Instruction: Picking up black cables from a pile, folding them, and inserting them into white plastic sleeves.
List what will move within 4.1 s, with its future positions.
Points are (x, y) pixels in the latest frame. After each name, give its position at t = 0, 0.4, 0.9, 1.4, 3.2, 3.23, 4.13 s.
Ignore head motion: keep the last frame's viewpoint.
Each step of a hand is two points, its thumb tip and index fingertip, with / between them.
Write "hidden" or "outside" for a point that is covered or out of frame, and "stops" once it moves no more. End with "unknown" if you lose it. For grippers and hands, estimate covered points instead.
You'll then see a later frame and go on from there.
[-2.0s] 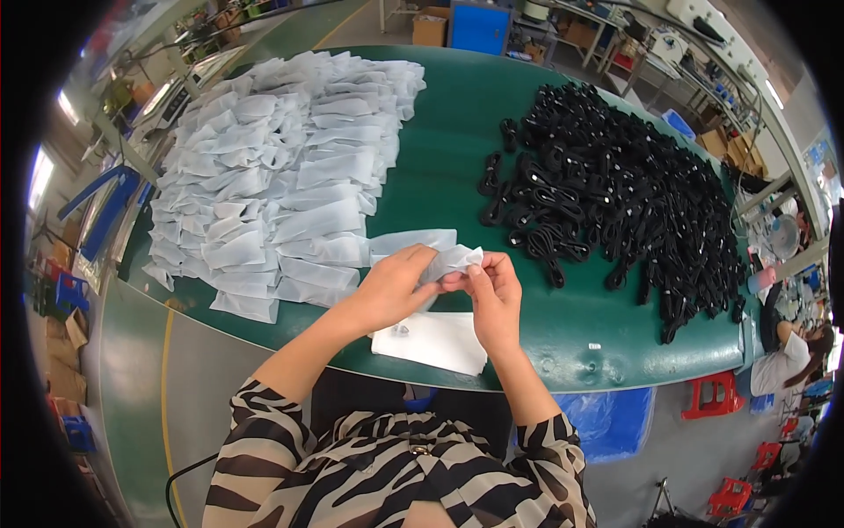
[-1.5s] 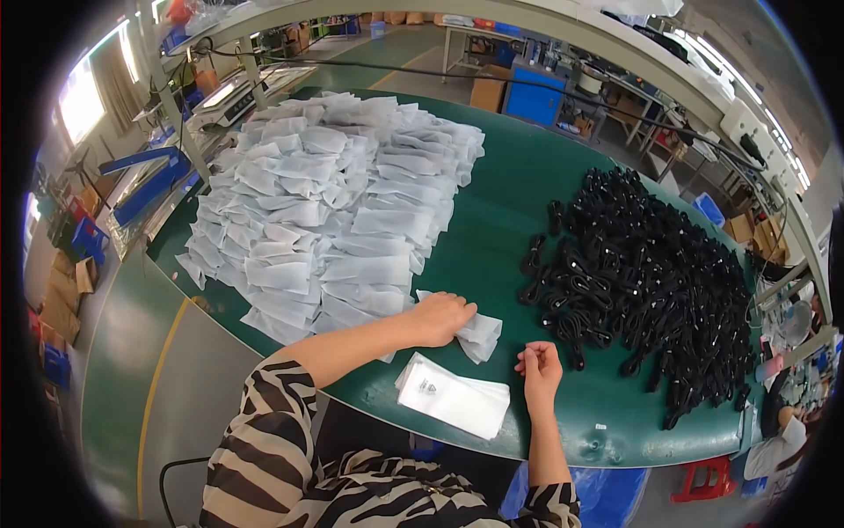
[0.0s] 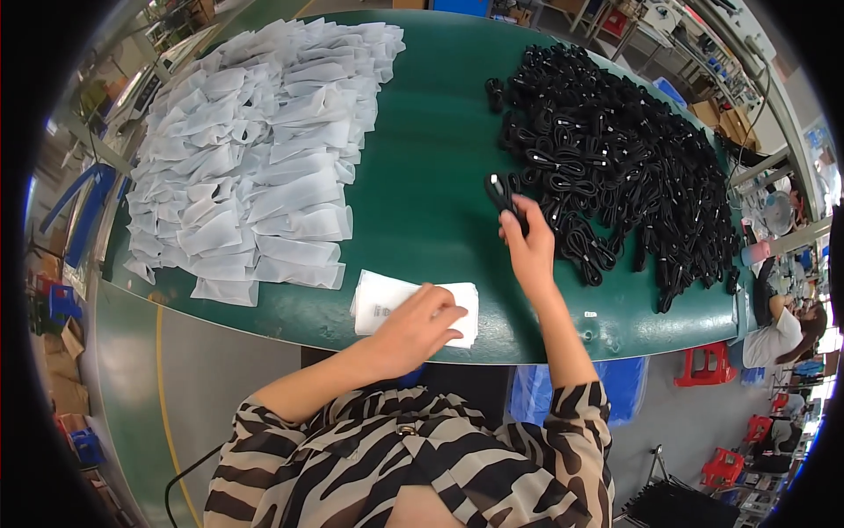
coiled black cable: (504, 201) (505, 320) (493, 336) (459, 257) hidden hidden hidden
white plastic sleeve: (402, 304) (414, 302) (434, 282) (449, 268) (421, 226) stops
white plastic sleeve: hidden hidden hidden hidden (442, 325) (442, 325) (428, 259)
left hand: (453, 340)/(458, 308) (460, 320)/(457, 315) (464, 324)/(464, 321) (437, 242)/(438, 245) (458, 328)/(457, 321) (458, 329)/(457, 322) (447, 275)/(457, 239)
right hand: (506, 215)/(509, 200) (513, 333)/(518, 312) (489, 338)/(494, 327) (508, 289)/(516, 269) (484, 346)/(488, 329) (483, 347)/(486, 329) (510, 230)/(521, 210)

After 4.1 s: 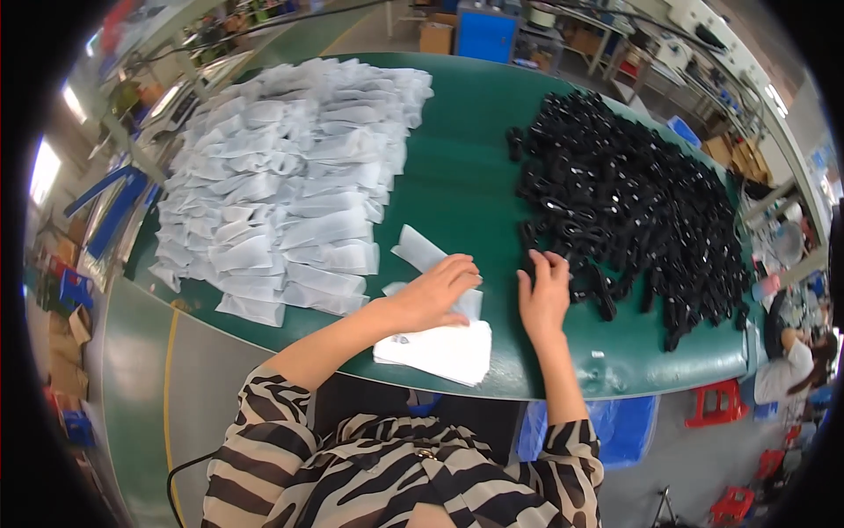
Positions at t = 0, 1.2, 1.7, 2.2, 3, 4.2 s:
coiled black cable: (530, 243) (530, 243) (530, 243) (530, 243) (525, 250) (509, 369)
left hand: (463, 314)/(474, 281) (381, 179)/(370, 142) (351, 277)/(353, 231) (360, 238)/(365, 199) (368, 261)/(372, 221) (473, 361)/(471, 358)
right hand: (524, 275)/(534, 256) (528, 268)/(538, 257) (528, 264)/(537, 243) (527, 265)/(535, 244) (528, 263)/(536, 248) (511, 381)/(520, 360)

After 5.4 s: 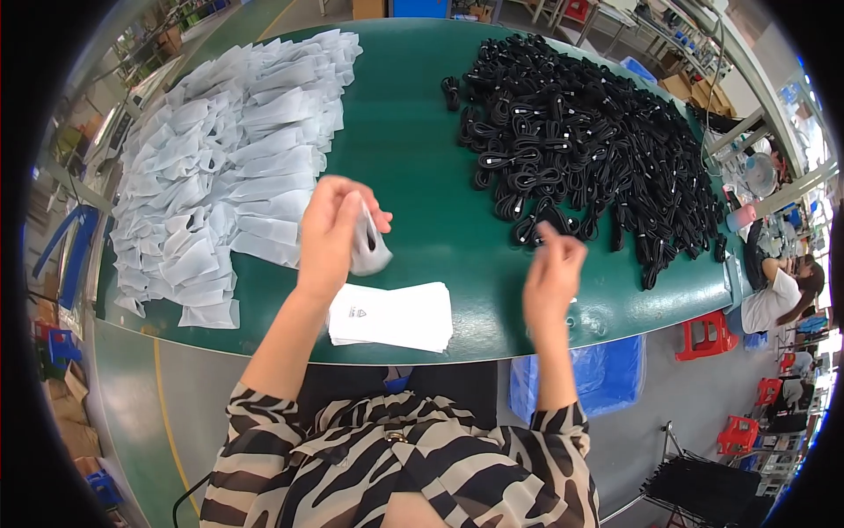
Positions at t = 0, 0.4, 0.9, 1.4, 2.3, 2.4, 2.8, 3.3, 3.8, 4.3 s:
coiled black cable: (557, 222) (564, 246) (467, 331) (472, 331) hidden hidden hidden hidden hidden hidden
coiled black cable: (526, 227) (526, 227) (526, 227) (526, 227) (537, 234) (523, 250) (494, 322) (471, 344) (401, 270) hidden
white plastic sleeve: hidden hidden (388, 308) (394, 316) (379, 256) stops
white plastic sleeve: hidden hidden hidden hidden hidden hidden (387, 308) (391, 304) (396, 277) (369, 221)
left hand: (367, 197)/(369, 204) (427, 289)/(426, 276) (429, 326)/(430, 321) (436, 330)/(437, 326) (436, 334)/(439, 322) (436, 335)/(437, 325) (436, 326)/(433, 324) (436, 330)/(435, 326) (389, 261)/(388, 258) (432, 324)/(433, 311)
right hand: (542, 254)/(547, 230) (564, 260)/(575, 239) (484, 351)/(486, 319) (468, 338)/(465, 314) (531, 247)/(542, 234) (523, 265)/(537, 249) (497, 334)/(507, 314) (474, 351)/(475, 332) (486, 281)/(488, 255) (522, 215)/(538, 210)

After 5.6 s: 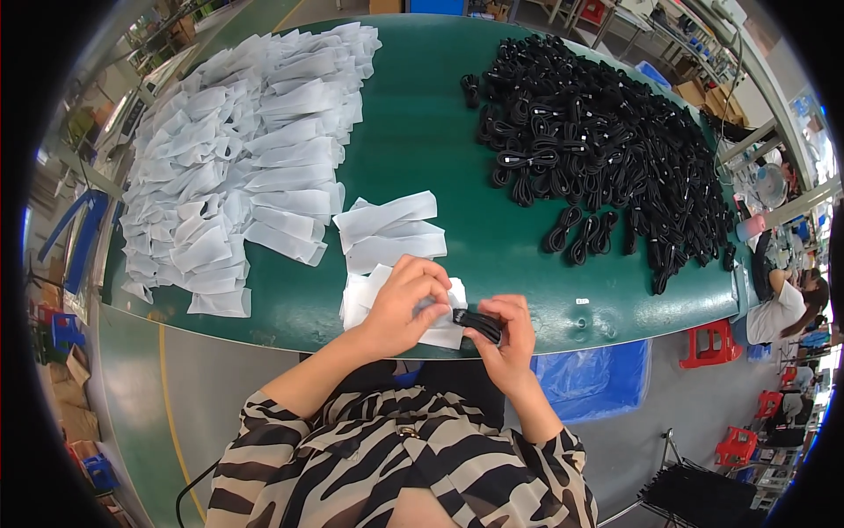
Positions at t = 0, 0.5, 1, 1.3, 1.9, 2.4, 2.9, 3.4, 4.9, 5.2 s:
coiled black cable: (479, 323) (461, 295) (450, 298) (448, 302) hidden hidden hidden hidden hidden hidden
coiled black cable: hidden hidden hidden hidden hidden hidden hidden hidden (534, 274) (503, 289)
white plastic sleeve: (406, 298) (416, 301) (392, 336) (400, 337) (408, 254) (416, 241) hidden hidden hidden hidden
left hand: (444, 311)/(438, 305) (441, 286)/(436, 287) (445, 273)/(444, 286) (439, 275)/(444, 286) (407, 286)/(405, 245) (391, 237)/(410, 208) (299, 209)/(294, 157) (315, 216)/(290, 172) (406, 349)/(418, 286) (439, 335)/(439, 303)
right hand: (466, 326)/(479, 306) (454, 314)/(473, 298) (437, 310)/(449, 291) (432, 304)/(440, 297) (450, 231)/(454, 223) (436, 225)/(434, 217) (433, 204)/(433, 191) (307, 175)/(325, 157) (532, 264)/(540, 229) (503, 299)/(515, 271)

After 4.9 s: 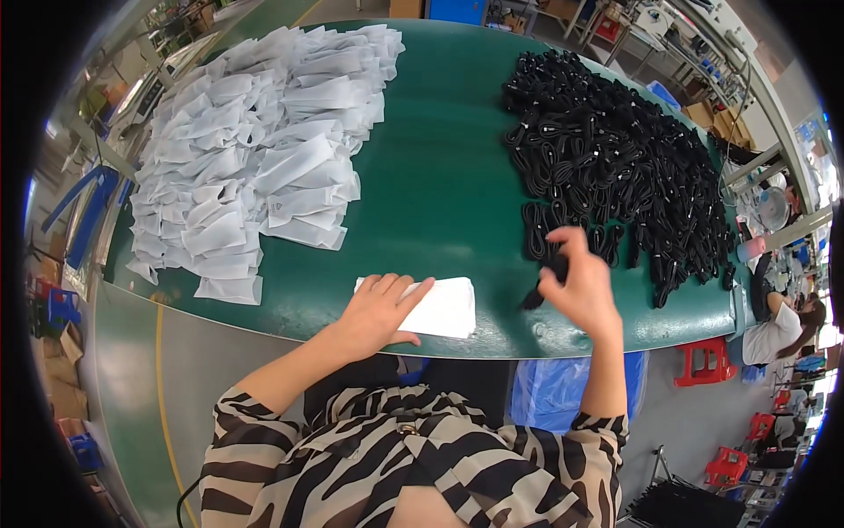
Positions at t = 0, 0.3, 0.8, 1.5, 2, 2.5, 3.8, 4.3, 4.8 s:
coiled black cable: (546, 280) (514, 293) (501, 315) (481, 332) (465, 302) hidden hidden hidden hidden
white plastic sleeve: hidden (407, 300) (409, 300) (411, 292) (442, 311) (318, 245) (303, 248) hidden hidden
white plastic sleeve: hidden hidden hidden hidden hidden hidden (423, 292) (358, 265) (302, 250)
left hand: (415, 346)/(433, 284) (450, 334)/(453, 301) (457, 312)/(454, 307) (455, 321)/(455, 317) (444, 299)/(439, 294) (308, 229)/(303, 228) (456, 322)/(456, 319) (319, 246)/(326, 250) (400, 279)/(399, 262)
right hand: (544, 270)/(554, 237) (513, 303)/(526, 276) (497, 330)/(504, 307) (491, 343)/(487, 320) (478, 316)/(482, 297) (532, 244)/(544, 225) (489, 339)/(492, 326) (492, 303)/(501, 282) (523, 289)/(533, 266)

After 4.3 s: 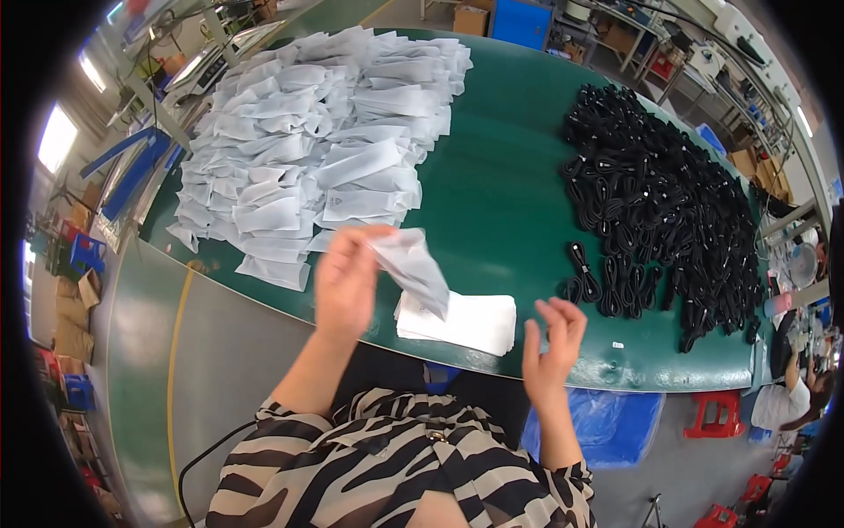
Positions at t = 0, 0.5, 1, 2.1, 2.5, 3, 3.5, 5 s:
coiled black cable: (570, 293) (561, 303) (534, 343) (518, 348) (509, 346) (508, 355) (491, 326) hidden
coiled black cable: (583, 271) (583, 271) (583, 271) (583, 271) (583, 271) (583, 271) (583, 271) (557, 298)
white plastic sleeve: (413, 269) (355, 246) (355, 246) (355, 246) (355, 246) (355, 246) (355, 246) hidden
white plastic sleeve: hidden (469, 316) (453, 304) (456, 319) (458, 321) (448, 318) (459, 321) hidden
left hand: (378, 245)/(384, 250) (446, 289)/(449, 272) (493, 334)/(492, 329) (490, 337)/(489, 334) (478, 323)/(476, 319) (482, 334)/(479, 328) (465, 307)/(461, 302) (487, 333)/(494, 321)
right hand: (531, 325)/(542, 305) (559, 316)/(572, 295) (529, 351)/(540, 324) (518, 350)/(512, 340) (514, 350)/(509, 341) (510, 348)/(501, 355) (485, 340)/(505, 313) (557, 312)/(565, 290)

